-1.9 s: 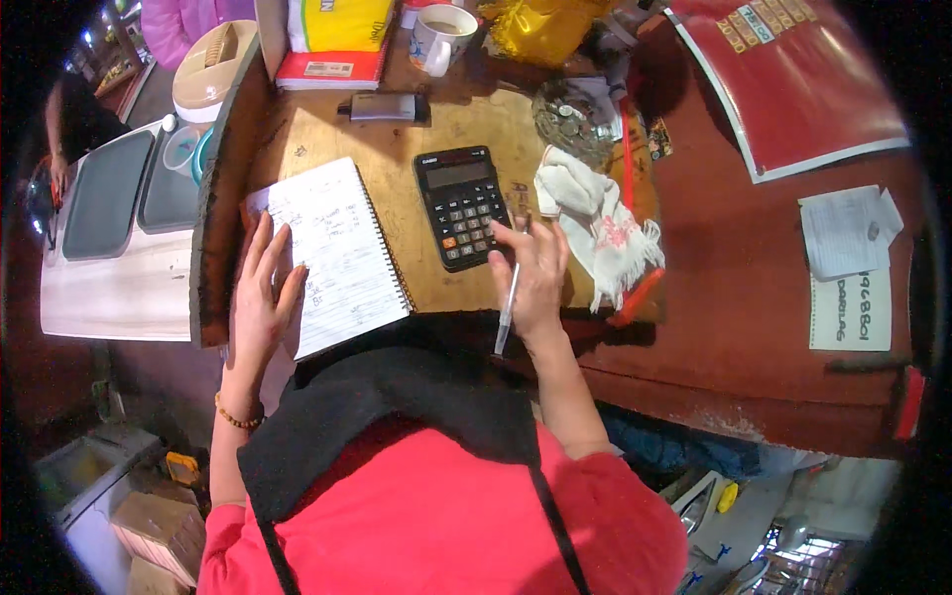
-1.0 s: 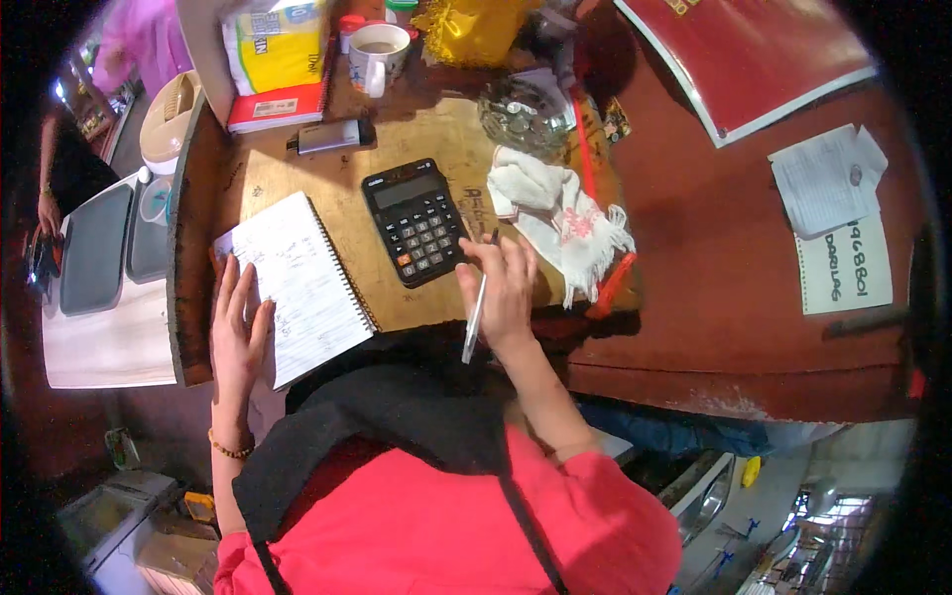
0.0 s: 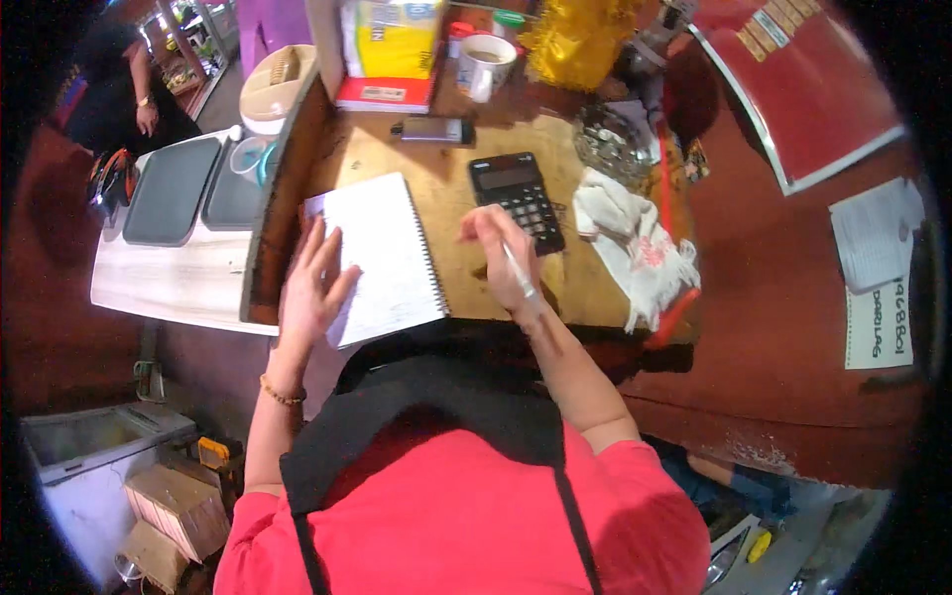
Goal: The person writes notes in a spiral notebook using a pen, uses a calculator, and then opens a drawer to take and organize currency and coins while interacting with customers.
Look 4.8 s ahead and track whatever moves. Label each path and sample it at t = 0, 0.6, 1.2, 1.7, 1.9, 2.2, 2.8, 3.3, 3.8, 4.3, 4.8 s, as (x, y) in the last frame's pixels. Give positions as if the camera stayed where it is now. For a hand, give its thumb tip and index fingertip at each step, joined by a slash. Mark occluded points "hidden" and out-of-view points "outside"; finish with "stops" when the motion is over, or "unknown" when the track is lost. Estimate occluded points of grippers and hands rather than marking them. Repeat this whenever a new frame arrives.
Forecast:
clear ballpoint pen: (513, 265) (465, 254) (470, 255) (470, 253) (471, 253) (484, 253) (470, 241) (455, 259) stops
left hand: (353, 267)/(335, 229) (371, 280)/(343, 230) unknown
right hand: (471, 218)/(461, 214) (426, 235)/(424, 238) (431, 237)/(431, 242) (434, 234)/(432, 240) (436, 234)/(435, 238) (438, 232)/(433, 231) (419, 235)/(418, 239) (411, 242)/(414, 243) (412, 238)/(412, 240) (420, 244)/(423, 243) (426, 241)/(428, 243)

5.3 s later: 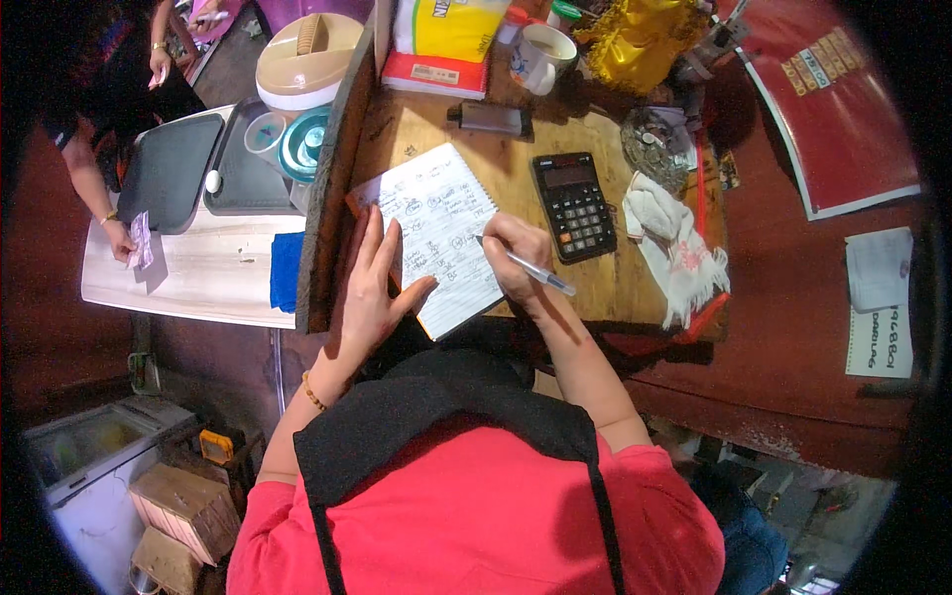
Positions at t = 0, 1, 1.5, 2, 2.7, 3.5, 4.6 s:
clear ballpoint pen: (525, 265) (531, 270) (519, 268) (538, 270) (549, 253) (551, 254) (459, 234)
left hand: (426, 277)/(393, 217) (426, 278)/(395, 219) (414, 274)/(390, 217) (426, 276)/(396, 219) (428, 276)/(394, 217) (428, 278)/(393, 219) (365, 363)/(367, 336)
right hand: (492, 236)/(495, 236) (492, 244)/(494, 244) (483, 240)/(490, 241) (501, 237)/(505, 239) (504, 228)/(502, 228) (513, 224)/(508, 226) (484, 202)/(453, 182)

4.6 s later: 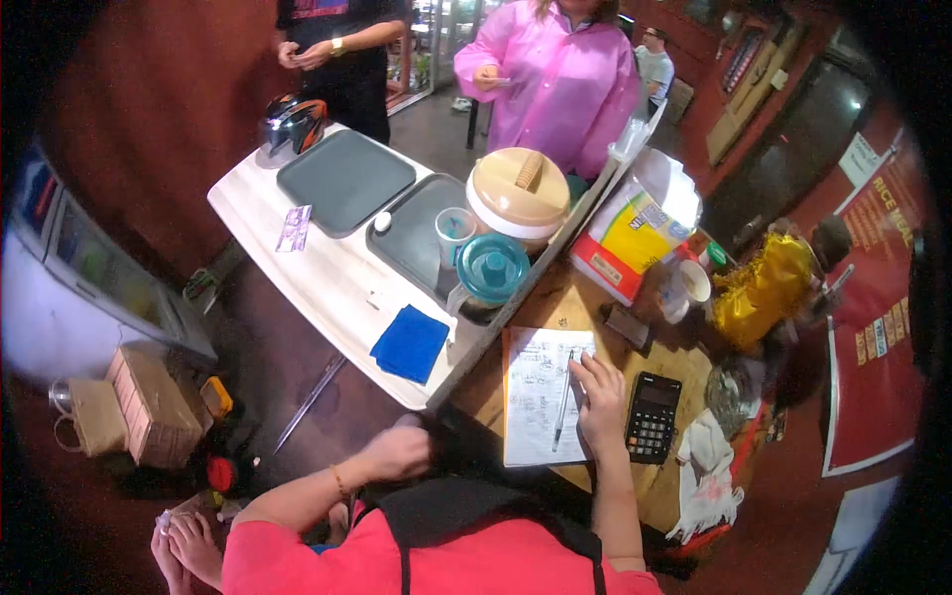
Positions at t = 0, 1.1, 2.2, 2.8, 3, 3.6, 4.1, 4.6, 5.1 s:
flat purple 100 banknote: (295, 228) (295, 228) (315, 245) (317, 247) (324, 247) (386, 397) (530, 389) (522, 362) (523, 366)
folded purple banknote: (495, 80) (413, 181) hidden hidden hidden hidden (523, 394) (508, 362) (508, 355)
black cash drawer: hidden hidden hidden hidden hidden (540, 485) (570, 518) (571, 539) (582, 541)
left hand: (425, 448)/(443, 431) (432, 177)/(443, 174) (301, 232)/(315, 235) (312, 241)/(320, 242) (318, 250)/(327, 246) (369, 398)/(366, 366) (518, 371)/(521, 349) (511, 348)/(508, 324) (520, 354)/(513, 330)
right hand: (590, 386)/(577, 361) (635, 481)/(648, 475) (593, 557)/(602, 555) (632, 502)/(641, 499) (625, 502)/(634, 499) (612, 492)/(620, 485) (574, 548)/(580, 555) (576, 562)/(587, 556) (578, 541)/(584, 536)

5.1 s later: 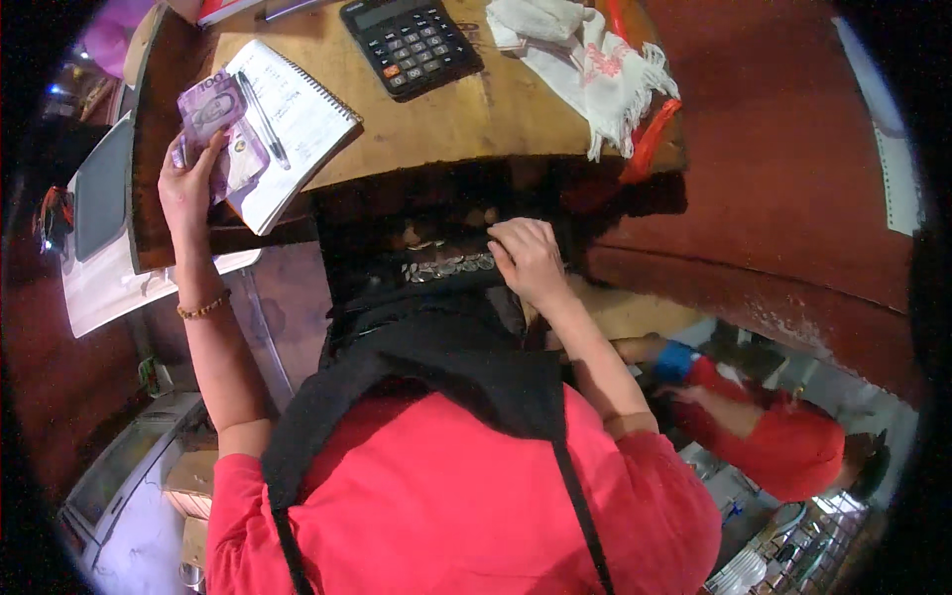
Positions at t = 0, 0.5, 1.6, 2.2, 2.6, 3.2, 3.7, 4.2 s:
folded purple banknote: (178, 153) (190, 146) (205, 141) stops
red 50 banknote: hidden hidden (361, 254) (370, 284) (382, 263) (396, 253) (363, 281) (367, 146)
small bunch of coins: hidden hidden hidden hidden (380, 292) (386, 258) (352, 298) hidden
left hand: (219, 132)/(206, 122) (228, 136)/(209, 126) (329, 238)/(374, 252) (359, 259)/(375, 253) (362, 245)/(388, 234) (359, 230)/(389, 220) (325, 257)/(362, 243) (322, 125)/(347, 111)
right hand: (496, 240)/(498, 229) (386, 185)/(393, 183) (395, 283)/(384, 281) (473, 256)/(470, 243) (447, 244)/(448, 241) (440, 185)/(442, 161) outside outside

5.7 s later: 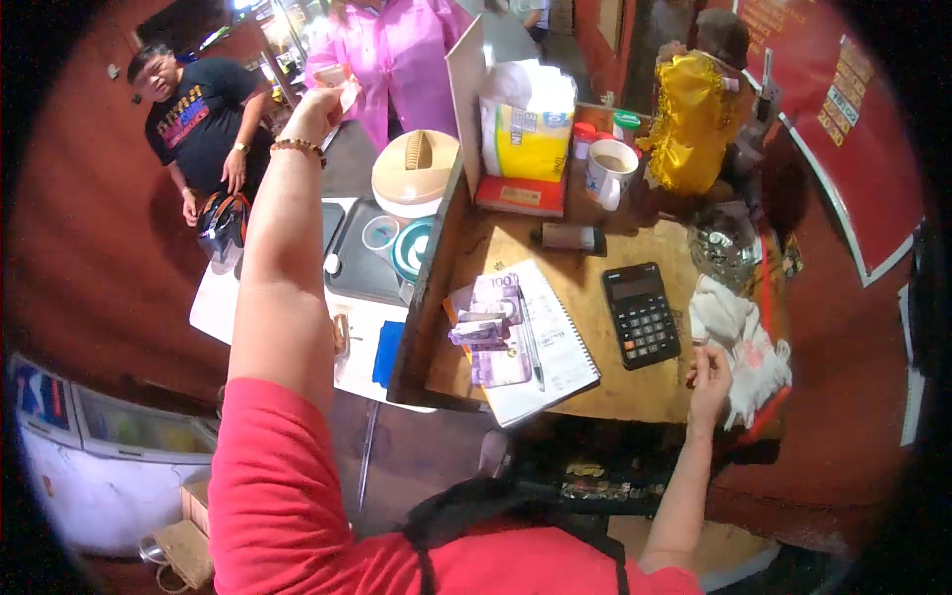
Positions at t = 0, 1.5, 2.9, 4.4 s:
handful of coins: hidden hidden (556, 473) (529, 470)
right hand: (701, 348)/(697, 348) (707, 406)/(700, 413) (573, 469)/(587, 472) (711, 245)/(718, 226)

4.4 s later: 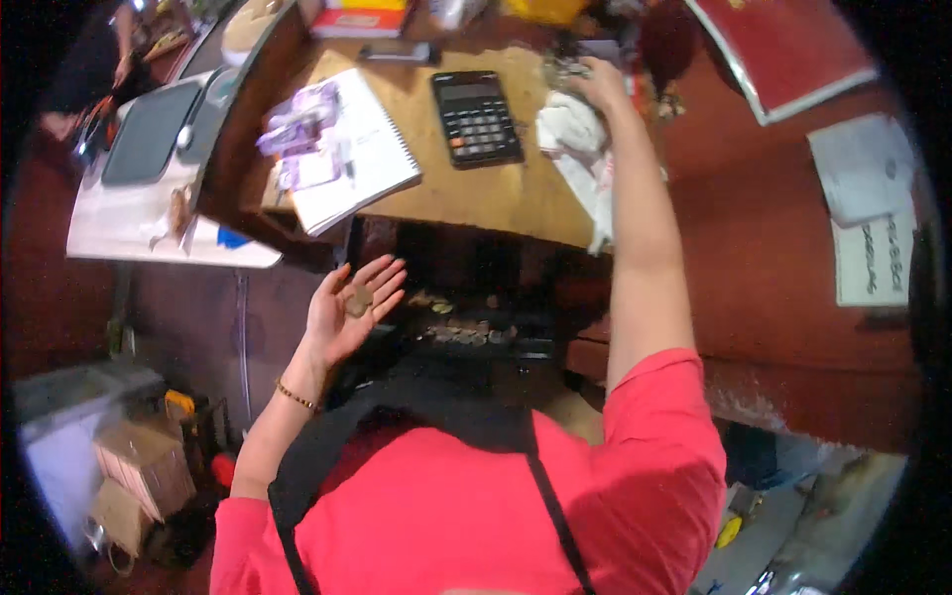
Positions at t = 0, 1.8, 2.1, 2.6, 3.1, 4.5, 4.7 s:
clear ballpoint pen: (347, 146) (347, 146) (347, 146) (347, 146) (347, 146) (422, 130) (430, 130)
left hand: (349, 260)/(389, 252) (80, 202)/(80, 203) unknown
right hand: (567, 71)/(576, 57) (474, 365)/(492, 366) (459, 360)/(484, 355) (472, 343)/(497, 342) (432, 359)/(462, 373) (391, 118)/(393, 121) (396, 116)/(399, 118)

